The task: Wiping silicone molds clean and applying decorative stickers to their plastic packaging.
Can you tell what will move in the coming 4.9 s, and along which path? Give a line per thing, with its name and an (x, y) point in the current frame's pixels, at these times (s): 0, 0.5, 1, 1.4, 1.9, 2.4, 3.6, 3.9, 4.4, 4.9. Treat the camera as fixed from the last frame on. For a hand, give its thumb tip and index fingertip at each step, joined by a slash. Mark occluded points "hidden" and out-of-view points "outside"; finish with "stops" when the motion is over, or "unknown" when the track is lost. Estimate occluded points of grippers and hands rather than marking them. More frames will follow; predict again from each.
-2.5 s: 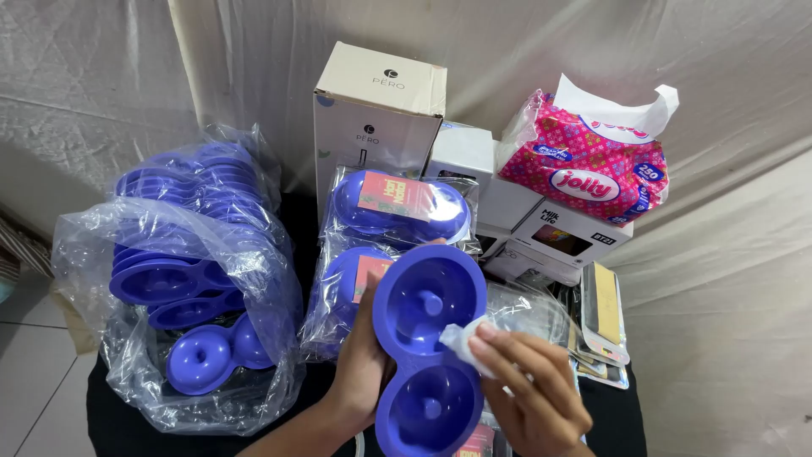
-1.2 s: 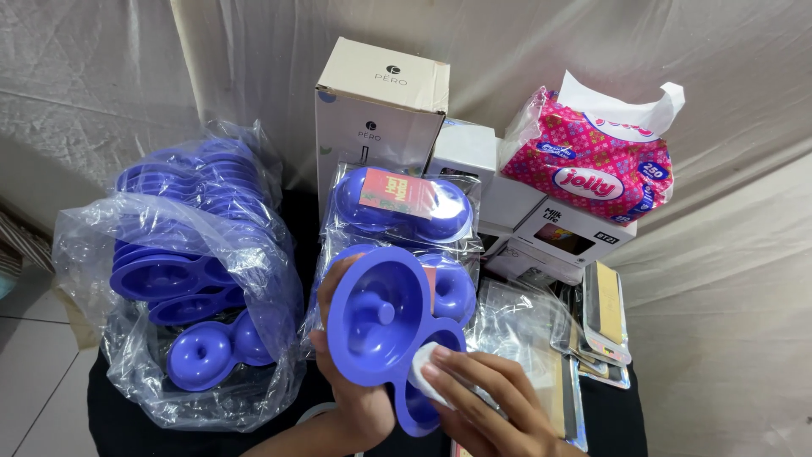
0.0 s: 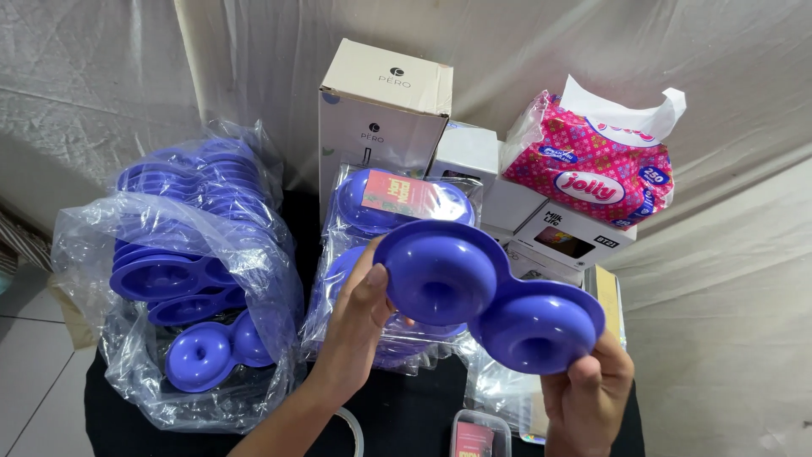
purple double donut silicone mold: (488, 298) (441, 301) (449, 335) (433, 340) (462, 358) (443, 329) (437, 330) (453, 366) (429, 343) (427, 317)
crumpled white tissue: hidden (550, 335) (539, 356) (480, 350) (503, 364) (465, 348) (438, 381) (510, 357) (461, 355) (505, 327)
left hand: (382, 269)/(417, 244) (348, 268)/(363, 275) (406, 332)/(396, 340) (395, 338)/(398, 353) (414, 288)/(412, 316) (414, 294)/(407, 329) (405, 284)/(393, 326) (419, 288)/(410, 332) (368, 276)/(375, 255) (325, 253)/(349, 297)
right hand: (591, 365)/(561, 331) (533, 341)/(533, 306) (549, 362)/(569, 340) (478, 363)/(470, 341) (526, 358)/(524, 354) (481, 352)/(468, 329) (443, 401)/(438, 372) (507, 383)/(530, 338) (444, 398)/(464, 350) (521, 350)/(514, 331)

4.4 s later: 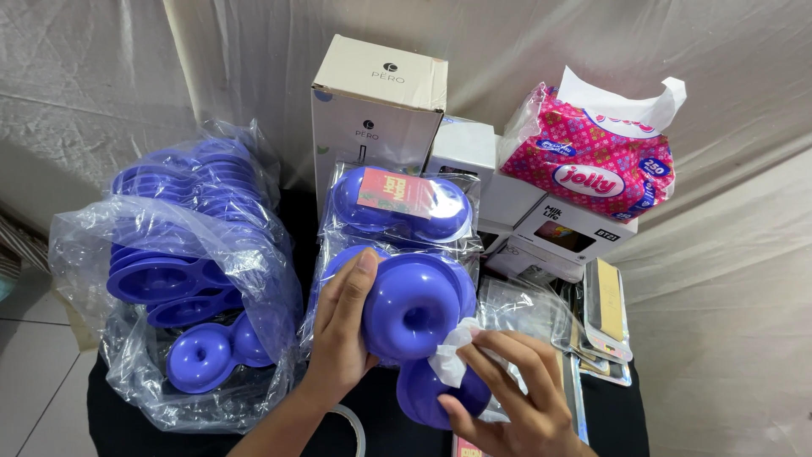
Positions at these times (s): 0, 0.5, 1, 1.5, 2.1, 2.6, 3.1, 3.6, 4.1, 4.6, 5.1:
purple double donut silicone mold: (426, 343) (421, 318) (433, 320) (432, 329) (418, 303) (430, 316) (430, 326) (409, 301) (406, 290) (413, 311) (421, 321)
crumpled white tissue: (457, 355) (502, 327) (545, 329) (540, 326) (444, 358) (498, 327) (482, 352) (511, 315) (461, 395) (494, 329) (494, 367)
left hand: (364, 276)/(371, 255) (317, 255)/(342, 299) (309, 299)/(351, 306) (298, 332)/(346, 337) (302, 320)/(351, 319) (335, 288)/(363, 317) (380, 292)/(385, 329) (288, 294)/(330, 308) (293, 297)/(332, 310) (301, 315)/(343, 329) (315, 319)/(351, 343)
right hand: (440, 399)/(460, 350) (518, 349)/(510, 331) (549, 352)/(554, 334) (539, 346)/(547, 330) (456, 383)/(442, 355) (515, 341)/(510, 318) (474, 360)/(465, 333) (496, 348)/(502, 321) (467, 412)/(459, 397) (512, 333)/(506, 327) (464, 376)/(484, 346)

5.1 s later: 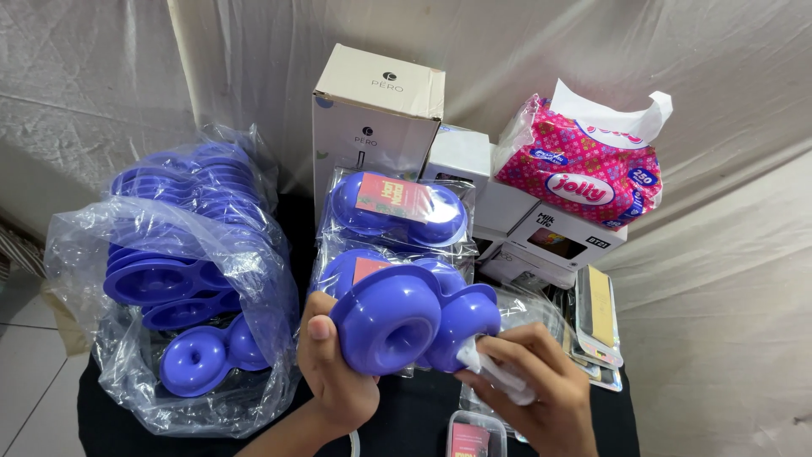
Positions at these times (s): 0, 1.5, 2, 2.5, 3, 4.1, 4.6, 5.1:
purple double donut silicone mold: (419, 322) (381, 326) (385, 332) (388, 332) (422, 394) (390, 426) (406, 407) (402, 405)
crumpled white tissue: (490, 368) (403, 443) stops
clear plastic packaging sleeve: hidden hidden hidden hidden (532, 322) (572, 420) (511, 383) (501, 393)
left hand: (315, 320)/(350, 344) (294, 303)/(290, 348) (299, 303)/(301, 348) (309, 304)/(312, 343) (394, 337)/(397, 384) outside/(493, 382) (477, 396)/(485, 392) (481, 399)/(492, 388)

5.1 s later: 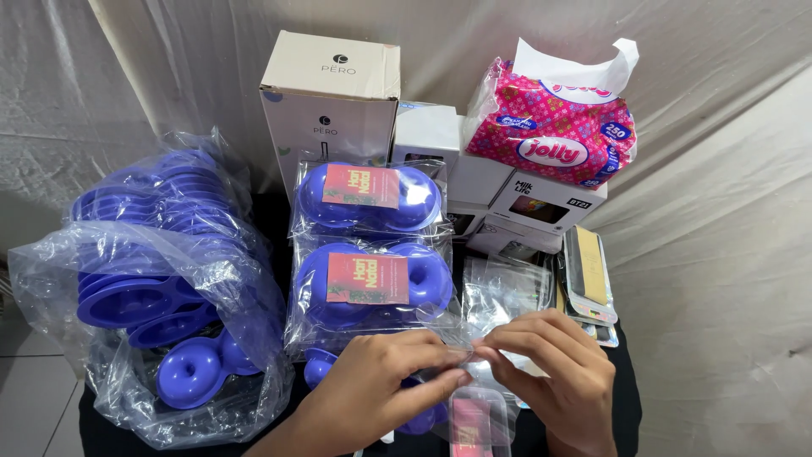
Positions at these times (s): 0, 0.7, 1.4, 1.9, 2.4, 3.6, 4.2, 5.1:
purple double donut silicone mold: (387, 394) (373, 387) (364, 381) (364, 380) (335, 377) (286, 391) (389, 420) (627, 419)
clear plastic packaging sleeve: (472, 374) (464, 362) (503, 335) (466, 330) (481, 337) (487, 348) (493, 336) (475, 350)
left hand: (463, 379)/(476, 366) (453, 377)/(457, 373) (457, 374)/(461, 327) (455, 372)/(460, 315) (437, 386)/(448, 337) (397, 433)/(476, 409) (462, 420)/(468, 319) (436, 358)/(452, 313)
right hand: (475, 349)/(485, 349) (455, 364)/(456, 351) (579, 278)/(571, 276) (472, 331)/(468, 294) (533, 318)/(526, 302) (539, 325)/(545, 292) (516, 447)/(496, 415) (744, 409)/(705, 389)

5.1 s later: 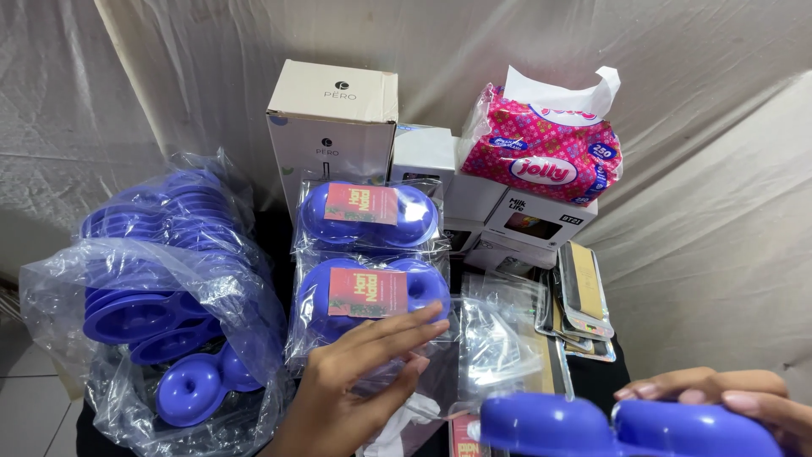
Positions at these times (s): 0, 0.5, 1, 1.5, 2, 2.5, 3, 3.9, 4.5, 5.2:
purple double donut silicone mold: (618, 429) (576, 363) (547, 360) (572, 348) (563, 347) (528, 348) (508, 373) (498, 338) (498, 345) (465, 369)
clear plastic packaging sleeve: (463, 355) (437, 376) (424, 373) (422, 362) (421, 362) (423, 367) (432, 388) (435, 378) (437, 378) (451, 390)
left hand: (428, 367)/(443, 323) (432, 391)/(451, 324) (440, 390)/(467, 333) (429, 373)/(449, 309) (425, 377)/(446, 311) (437, 386)/(456, 319) (432, 401)/(473, 348) (446, 411)/(460, 310) (441, 397)/(461, 300) (443, 407)/(466, 307)
right hand: (727, 416)/(691, 398) (654, 344)/(664, 344) (612, 331)/(618, 322) (657, 331)/(669, 329) (644, 323)/(655, 327) (586, 319)/(588, 303) (546, 351)/(554, 338) (551, 312)/(600, 277) (547, 325)/(577, 288) (569, 377)/(563, 295)

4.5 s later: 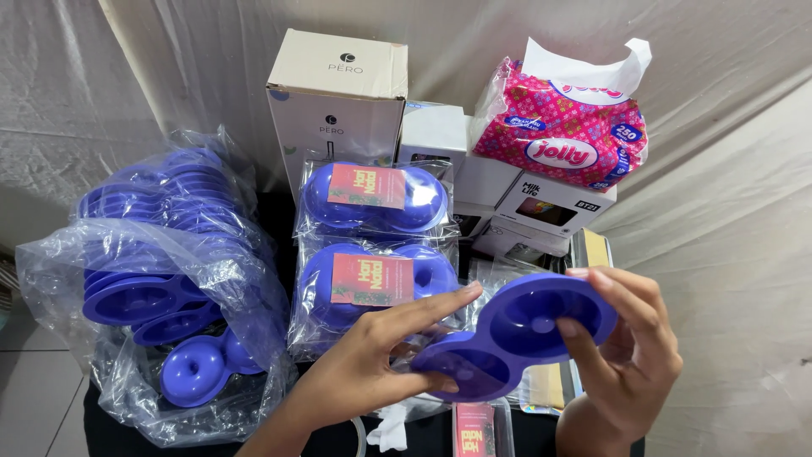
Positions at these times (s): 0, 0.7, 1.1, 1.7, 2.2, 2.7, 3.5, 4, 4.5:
purple double donut silicone mold: (510, 338) (477, 364) (440, 376) (439, 372) (455, 381) (454, 372) (493, 399) (554, 439) (492, 370)
clear plastic packaging sleeve: (447, 371) (461, 385) (429, 401) (435, 397) (443, 404) (463, 376) (516, 400) (577, 407) (495, 381)
left hand: (450, 389)/(473, 290) (452, 403)/(478, 298) (403, 405)/(458, 341) (399, 397)/(461, 330) (426, 410)/(460, 317) (461, 394)/(477, 302) (413, 384)/(383, 327) outside/(536, 416) (487, 403)/(483, 327)
right hand: (563, 318)/(598, 280) (587, 374)/(583, 288) (514, 384)/(489, 351) (538, 390)/(526, 389) (550, 428)/(537, 416) (531, 391)/(525, 354) (558, 394)/(556, 367) (584, 379)/(566, 364) (574, 424)/(562, 350)

